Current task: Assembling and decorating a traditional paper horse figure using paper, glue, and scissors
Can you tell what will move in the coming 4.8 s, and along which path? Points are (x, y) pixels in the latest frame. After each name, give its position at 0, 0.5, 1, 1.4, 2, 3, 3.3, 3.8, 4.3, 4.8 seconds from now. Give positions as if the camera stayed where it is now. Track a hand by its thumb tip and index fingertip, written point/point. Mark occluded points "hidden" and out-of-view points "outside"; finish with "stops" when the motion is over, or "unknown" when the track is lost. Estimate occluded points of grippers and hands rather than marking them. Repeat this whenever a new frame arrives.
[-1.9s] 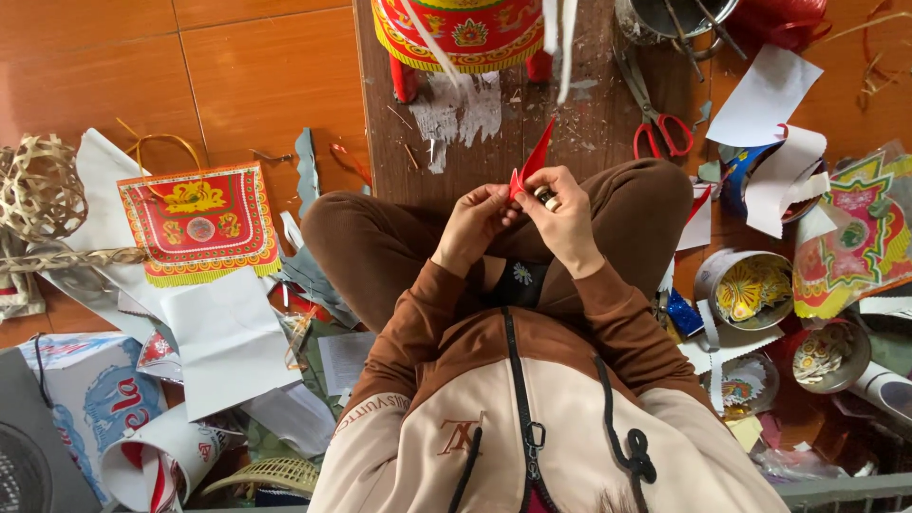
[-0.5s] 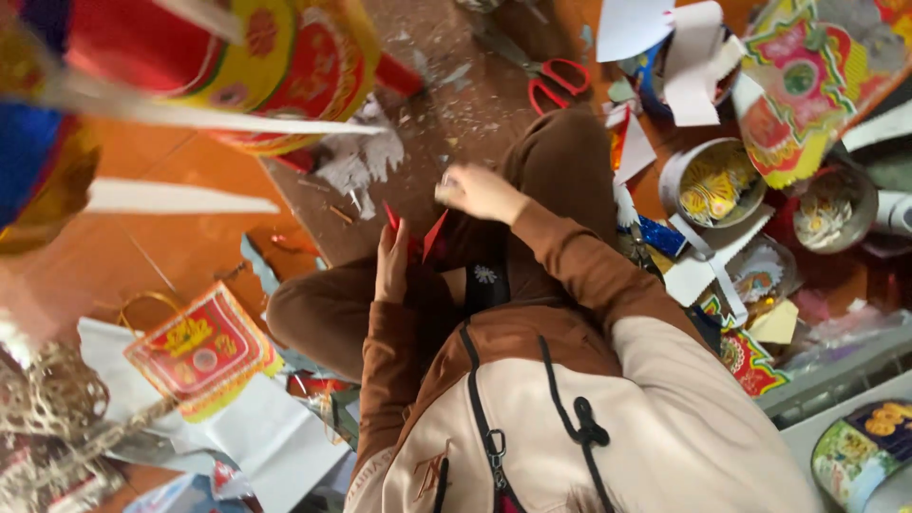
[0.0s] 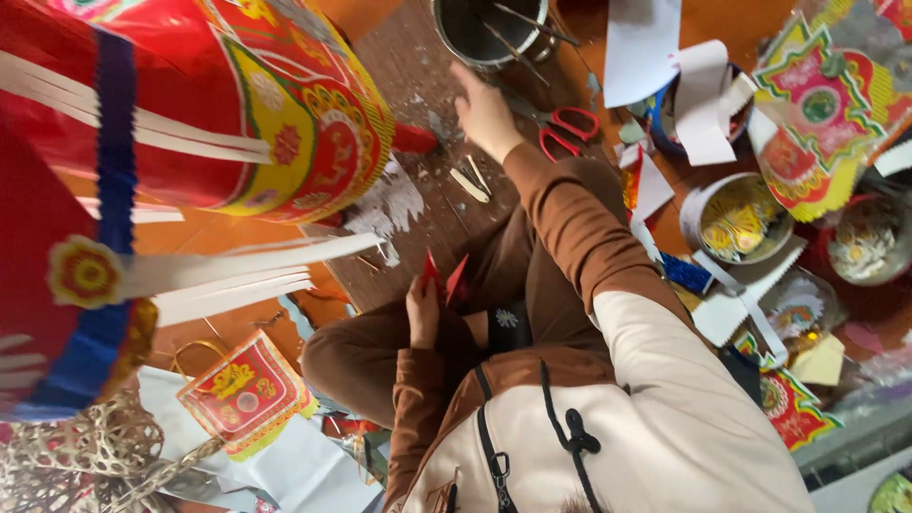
red folded paper ear: (430, 268) (442, 269) (459, 278) (467, 328) (413, 273) (416, 286) stops
gold foil piece: (628, 185) (628, 185) (628, 185) (628, 185) (623, 197) (493, 268) (463, 273) (465, 266) (503, 258) (516, 255)
left hand: (432, 280)/(434, 278) (440, 282)/(439, 275) (458, 292)/(463, 289) (465, 331)/(470, 331) (403, 276)/(409, 274) (496, 274)/(485, 255) (473, 278)/(464, 276) (464, 269)/(465, 266) (507, 260)/(500, 255) (519, 255)/(512, 248)
right hand: (458, 102)/(453, 60) (468, 85)/(456, 40) (476, 293)/(461, 291) (488, 326)/(488, 325) (631, 205)/(631, 206) (511, 268)/(505, 262) (477, 282)/(466, 249) (706, 300)/(707, 298) (676, 360)/(689, 310) (674, 343)/(677, 304)

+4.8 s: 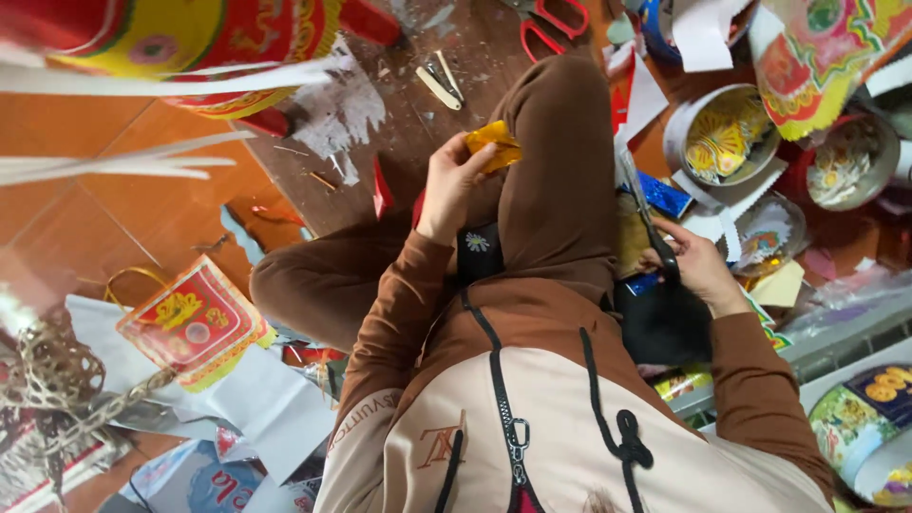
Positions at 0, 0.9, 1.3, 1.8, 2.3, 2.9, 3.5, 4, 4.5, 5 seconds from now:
gold foil piece: (493, 145) (482, 128) (484, 134) (495, 145) (516, 162) (519, 180) (529, 174) (646, 94) (630, 105) (615, 115)
black-handled scissors: (646, 221) (641, 174) (526, 200) (527, 193) (535, 206) (613, 152) (593, 18) (612, 13) stops
left hand: (496, 144)/(489, 137) (489, 122)/(484, 116) (501, 129)/(488, 113) (505, 144)/(492, 126) (521, 144)/(519, 143) (521, 162)/(526, 162) (522, 180)/(528, 154) (487, 144)/(476, 116) (369, 206)/(364, 200) (368, 178)/(366, 177)
right hand: (646, 255)/(654, 217) (601, 213)/(625, 176) (501, 248)/(515, 187) (498, 236)/(516, 192) (504, 246)/(526, 205) (584, 195)/(617, 153) (622, 62)/(611, 24) (668, 82)/(668, 71) outside (527, 22)/outside

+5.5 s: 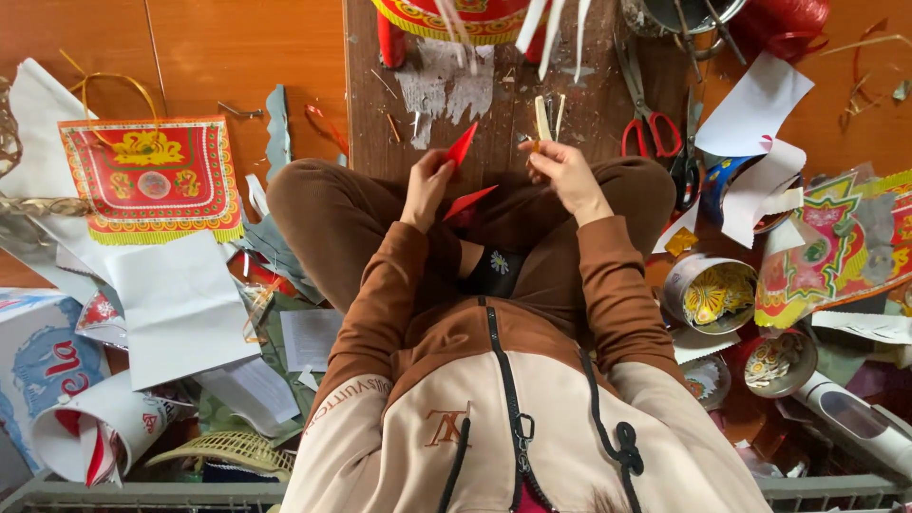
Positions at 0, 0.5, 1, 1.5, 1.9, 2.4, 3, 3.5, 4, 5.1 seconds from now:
red folded paper ear: (459, 148) (497, 159) (503, 165) (506, 169) (510, 168) (476, 148) (450, 156) stops
red folded paper ear: (469, 201) (469, 201) (469, 201) (469, 201) (469, 201) (469, 201) (485, 190) (493, 163) (510, 175) (481, 170)
left hand: (453, 165)/(457, 154) (486, 173)/(491, 157) (500, 184)/(502, 166) (500, 180)/(500, 173) (500, 182)/(501, 176) (467, 164)/(467, 153) (469, 199)/(472, 187) (489, 173)/(494, 165) (500, 188)/(502, 185) (478, 184)/(487, 180)
right hand: (530, 156)/(522, 144) (504, 168)/(515, 158) (501, 162)/(495, 154) (505, 171)/(506, 168) (507, 169)/(509, 165) (555, 149)/(541, 144) (620, 2)/outside (634, 21)/outside (551, 174)/(534, 159) (547, 145)/(552, 138)

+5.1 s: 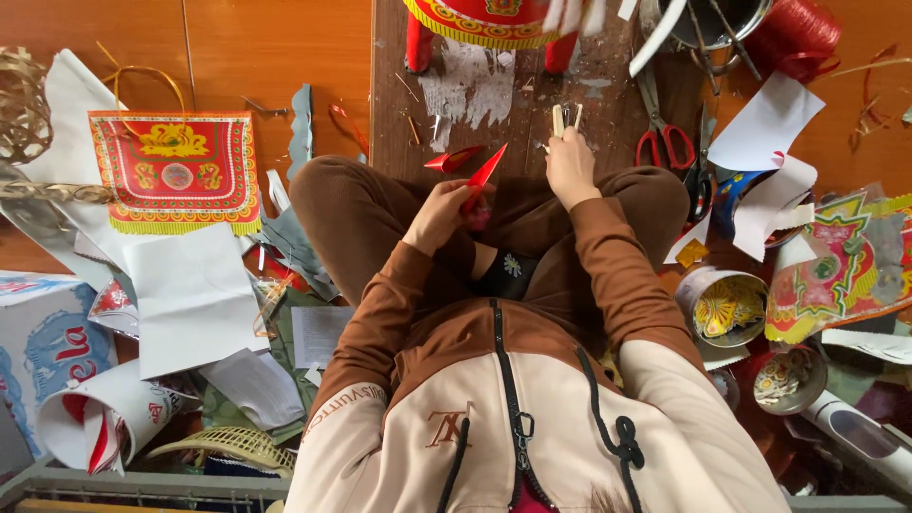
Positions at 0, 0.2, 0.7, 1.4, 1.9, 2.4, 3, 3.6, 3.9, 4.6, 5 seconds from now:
red folded paper ear: (453, 160) (453, 160) (453, 160) (453, 160) (453, 160) (453, 160) (453, 160) (453, 160) (453, 160) (467, 153) (474, 149)
red folded paper ear: (483, 174) (480, 173) (495, 173) (502, 161) (500, 160) (508, 167) (513, 174) (516, 174) (512, 190) (470, 150) (450, 133)
thin wooden glue stick: (703, 50) (703, 50) (703, 50) (703, 50) (703, 50) (703, 50) (703, 50) (703, 50) (703, 50) (711, 26) (716, 11)
left hand: (479, 188)/(488, 186) (475, 184)/(486, 183) (490, 175)/(512, 173) (496, 178)/(506, 171) (496, 178)/(505, 172) (495, 186)/(499, 169) (506, 184)/(507, 177) (501, 186)/(504, 184) (498, 208)/(505, 196) (468, 185)/(485, 180) (466, 165)/(458, 164)
right hand: (547, 156)/(552, 149) (533, 157)/(535, 150) (526, 188)/(527, 184) (522, 161)/(524, 154) (520, 158)/(522, 153) (506, 173)/(540, 126) (516, 176)/(539, 106) (519, 171)/(542, 110) (519, 184)/(535, 132) (662, 85)/(663, 75) (716, 74)/(713, 52)

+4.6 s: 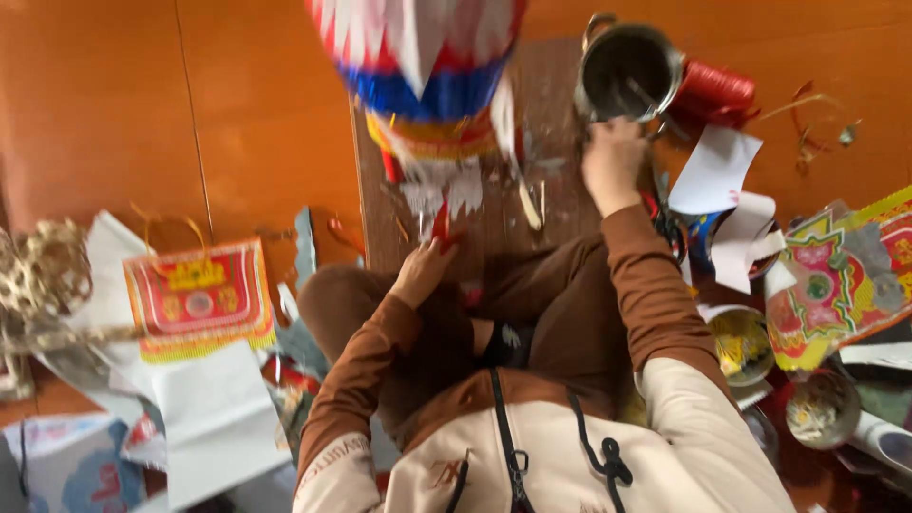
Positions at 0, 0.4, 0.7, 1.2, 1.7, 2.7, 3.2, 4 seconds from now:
red folded paper ear: (436, 228) (444, 224) (448, 221) (455, 217) (452, 194) (417, 189) (423, 189) (432, 194)
red folded paper ear: (440, 225) (419, 214) (424, 217) (435, 217) (434, 178) (420, 185) (415, 176) (425, 185)
thin wooden glue stick: (613, 93) (623, 79) (619, 95) (608, 110) (567, 149) (479, 231) (492, 223) (607, 139)
left hand: (445, 255)/(459, 248) (438, 238)/(432, 239) (446, 238)/(439, 240) (459, 245)/(453, 241) (460, 203)/(462, 201) (426, 203)/(437, 206) (425, 212)/(432, 213) (428, 207)/(438, 209)
right hand: (590, 141)/(588, 134) (631, 125)/(623, 109) (633, 137)/(621, 123) (624, 139)/(612, 124) (597, 214)/(591, 195) (553, 256)/(539, 241) (561, 250)/(546, 237) (636, 175)/(622, 173)

